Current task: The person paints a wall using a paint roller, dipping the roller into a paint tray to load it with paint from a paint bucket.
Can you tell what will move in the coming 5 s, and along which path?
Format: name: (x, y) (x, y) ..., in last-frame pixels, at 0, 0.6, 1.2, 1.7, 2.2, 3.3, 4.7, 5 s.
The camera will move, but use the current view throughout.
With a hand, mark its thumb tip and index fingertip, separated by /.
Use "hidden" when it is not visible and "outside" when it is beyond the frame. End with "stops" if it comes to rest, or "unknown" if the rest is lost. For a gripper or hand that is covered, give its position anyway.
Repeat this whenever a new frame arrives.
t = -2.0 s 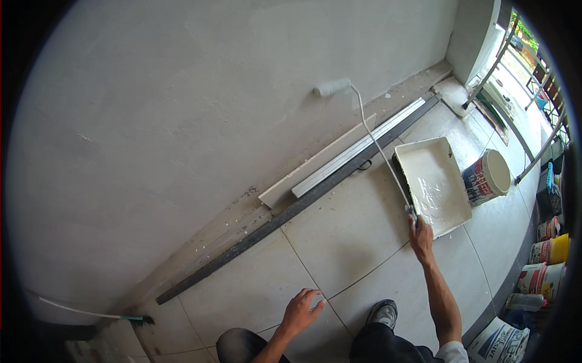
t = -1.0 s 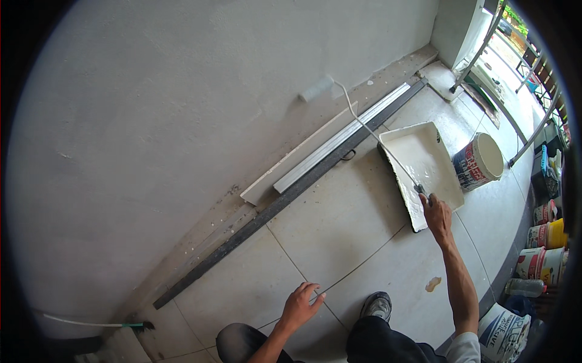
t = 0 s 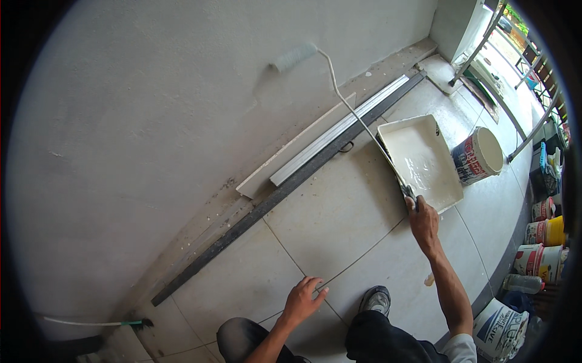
long-handled paint roller: (356, 114) (338, 153) (327, 156) (314, 147) (315, 165) (289, 177) (376, 117) (363, 135)
right hand: (407, 202)/(417, 209) (393, 223)/(404, 228) (382, 233)/(391, 235) (374, 238)/(384, 240) (375, 246)/(384, 246) (353, 267)/(357, 262) (404, 244)/(403, 255) (404, 235)/(408, 240)

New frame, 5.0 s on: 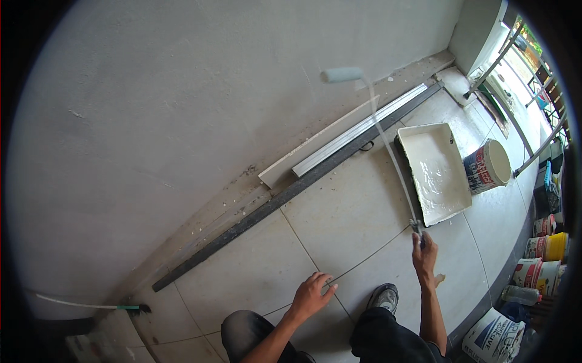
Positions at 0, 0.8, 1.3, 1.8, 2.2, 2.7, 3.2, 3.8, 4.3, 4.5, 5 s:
long-handled paint roller: (384, 136) (375, 89) (367, 128) (385, 78) (376, 133) (390, 104) (397, 119) (401, 118) stops
right hand: (416, 234)/(419, 240) (414, 189)/(420, 193) (405, 210)/(412, 216) (418, 177)/(422, 182) (409, 206)/(415, 213) (421, 188)/(426, 194) (438, 187)/(446, 195) (452, 173)/(461, 179) (453, 175)/(462, 184) (449, 179)/(457, 188) (450, 180)/(459, 192)

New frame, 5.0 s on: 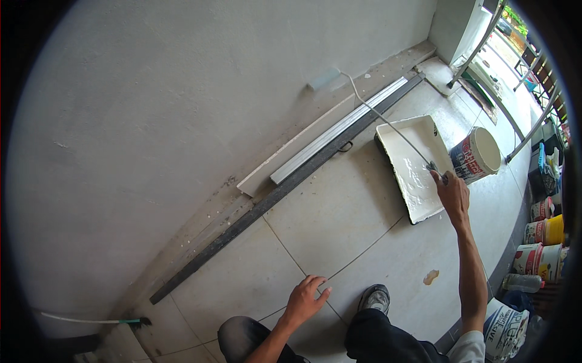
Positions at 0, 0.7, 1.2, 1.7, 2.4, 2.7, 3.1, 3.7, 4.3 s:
long-handled paint roller: (374, 111) (365, 122) (426, 141) (464, 221) (453, 195) (443, 206) (451, 233) (442, 209) (432, 192)
left hand: (329, 289)/(323, 280) (329, 289)/(324, 280) (325, 288)/(320, 279) (332, 290)/(328, 280) (341, 290)/(338, 281) unknown
right hand: (434, 172)/(445, 184) (422, 186)/(434, 195) (446, 234)/(449, 250) (484, 287)/(487, 296) (471, 260)/(475, 271) (453, 275)/(457, 283) (459, 303)/(462, 312) (446, 279)/(449, 287) (440, 268)/(443, 276)

